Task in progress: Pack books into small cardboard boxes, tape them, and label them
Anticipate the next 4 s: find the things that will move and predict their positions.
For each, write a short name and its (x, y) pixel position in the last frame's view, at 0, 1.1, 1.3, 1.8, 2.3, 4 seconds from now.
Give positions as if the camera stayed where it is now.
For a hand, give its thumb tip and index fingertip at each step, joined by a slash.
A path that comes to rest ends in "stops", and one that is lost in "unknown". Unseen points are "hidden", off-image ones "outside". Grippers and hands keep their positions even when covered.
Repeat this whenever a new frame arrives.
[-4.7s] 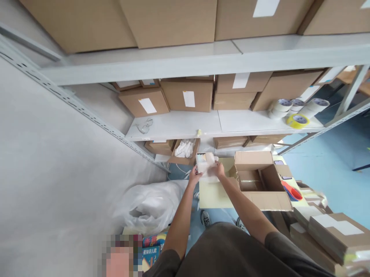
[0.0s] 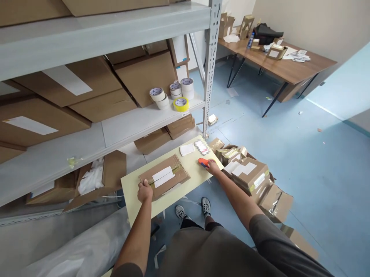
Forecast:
small cardboard box: (164, 177) (171, 178) (167, 182) (169, 182) (169, 182) (176, 174)
orange and blue tape dispenser: (205, 163) (163, 175) (163, 177) (162, 176) (163, 177) (173, 169)
left hand: (145, 180)/(144, 183) (144, 183)/(141, 181) (146, 179)/(151, 175) (154, 181)/(156, 175) (148, 175)/(153, 176) (146, 187)/(150, 186)
right hand: (206, 168)/(205, 165) (165, 180)/(168, 173) (166, 180)/(168, 174) (166, 181)/(168, 175) (167, 181)/(169, 176) (173, 168)/(181, 165)

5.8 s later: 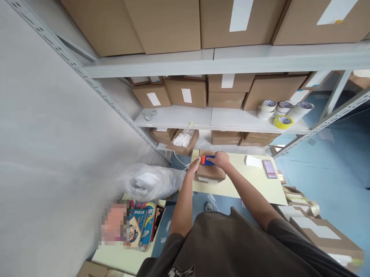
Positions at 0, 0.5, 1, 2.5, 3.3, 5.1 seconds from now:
small cardboard box: (210, 168) (227, 171) (228, 166) (242, 172) (218, 164) (221, 162)
orange and blue tape dispenser: (208, 160) (227, 162) (270, 170) (291, 181) (220, 156) (253, 177)
left hand: (200, 157)/(203, 160) (216, 159)/(218, 162) (218, 157)/(220, 159) (229, 162)/(227, 162) (212, 151)/(211, 153) (215, 154)/(214, 157)
right hand: (206, 158)/(215, 158) (226, 161)/(235, 162) (270, 166)/(279, 172) (287, 176)/(297, 182) (221, 154)/(229, 155) unknown

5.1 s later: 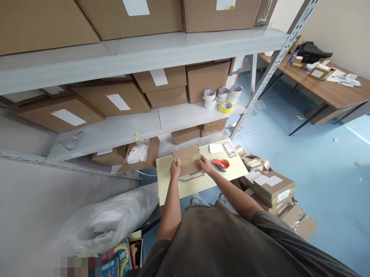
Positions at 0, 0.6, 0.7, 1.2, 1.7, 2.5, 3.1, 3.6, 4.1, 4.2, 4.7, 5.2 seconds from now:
white shipping label: hidden hidden hidden hidden (215, 146) (214, 147) (226, 142) (231, 141) (222, 139) (214, 145) (178, 151) (188, 153)
left hand: (178, 159)/(179, 162) (186, 173)/(186, 171) (186, 174)/(186, 173) (194, 148)/(191, 144) (212, 145)/(209, 144) (210, 148)/(207, 147) (219, 145)/(218, 142) (223, 141)/(220, 142) (218, 138)/(217, 139) (210, 147)/(209, 148) (181, 158)/(181, 157) (190, 157)/(190, 157)

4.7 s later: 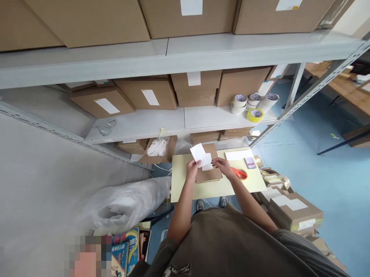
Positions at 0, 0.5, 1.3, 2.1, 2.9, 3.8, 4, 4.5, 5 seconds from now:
white shipping label: (198, 153) (209, 157) (236, 162) (200, 152) (136, 180) (207, 163) (212, 165) (214, 165) (205, 166)
label backing paper: hidden hidden (240, 157) (228, 159) hidden hidden hidden hidden hidden
left hand: (201, 160)/(200, 159) (211, 162)/(210, 161) (232, 163)/(230, 163) (193, 155)/(193, 156) (134, 182)/(139, 180) (205, 168)/(202, 169) (209, 171)/(208, 171) (212, 168)/(210, 163) (203, 168)/(202, 161)
right hand: (213, 161)/(212, 162) (220, 166)/(219, 168) (240, 168)/(237, 169) (231, 160)/(233, 157) (152, 152)/(157, 152) (211, 168)/(212, 170) (217, 170)/(219, 166) (217, 171)/(219, 167) (208, 176)/(209, 169)

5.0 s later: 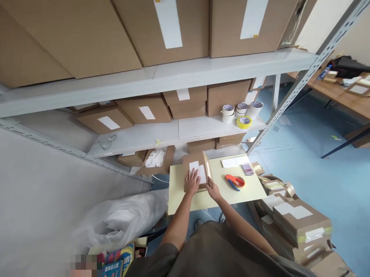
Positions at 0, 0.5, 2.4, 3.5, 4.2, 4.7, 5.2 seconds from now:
small cardboard box: (197, 171) (182, 177) (338, 254) (349, 273) stops
orange and blue tape dispenser: (235, 182) (235, 182) (235, 182) (235, 182) (232, 180) (232, 179) (232, 161)
left hand: (199, 177)/(198, 170) (181, 189)/(174, 181) unknown
right hand: (204, 185)/(204, 178) (192, 187)/(196, 179) outside/(344, 274) (252, 184)/(256, 174) (239, 177)/(239, 173) (232, 184)/(232, 181) (239, 167)/(235, 165)

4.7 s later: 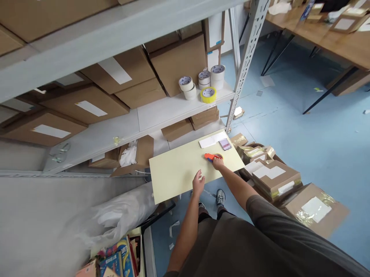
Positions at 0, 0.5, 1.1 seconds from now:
orange and blue tape dispenser: (213, 158) (204, 143) (183, 145)
left hand: (203, 176)/(200, 169) (187, 155)/(186, 147) (166, 153)/(168, 151)
right hand: (211, 163)/(211, 160) (209, 148)/(204, 147) (187, 152)/(183, 145)

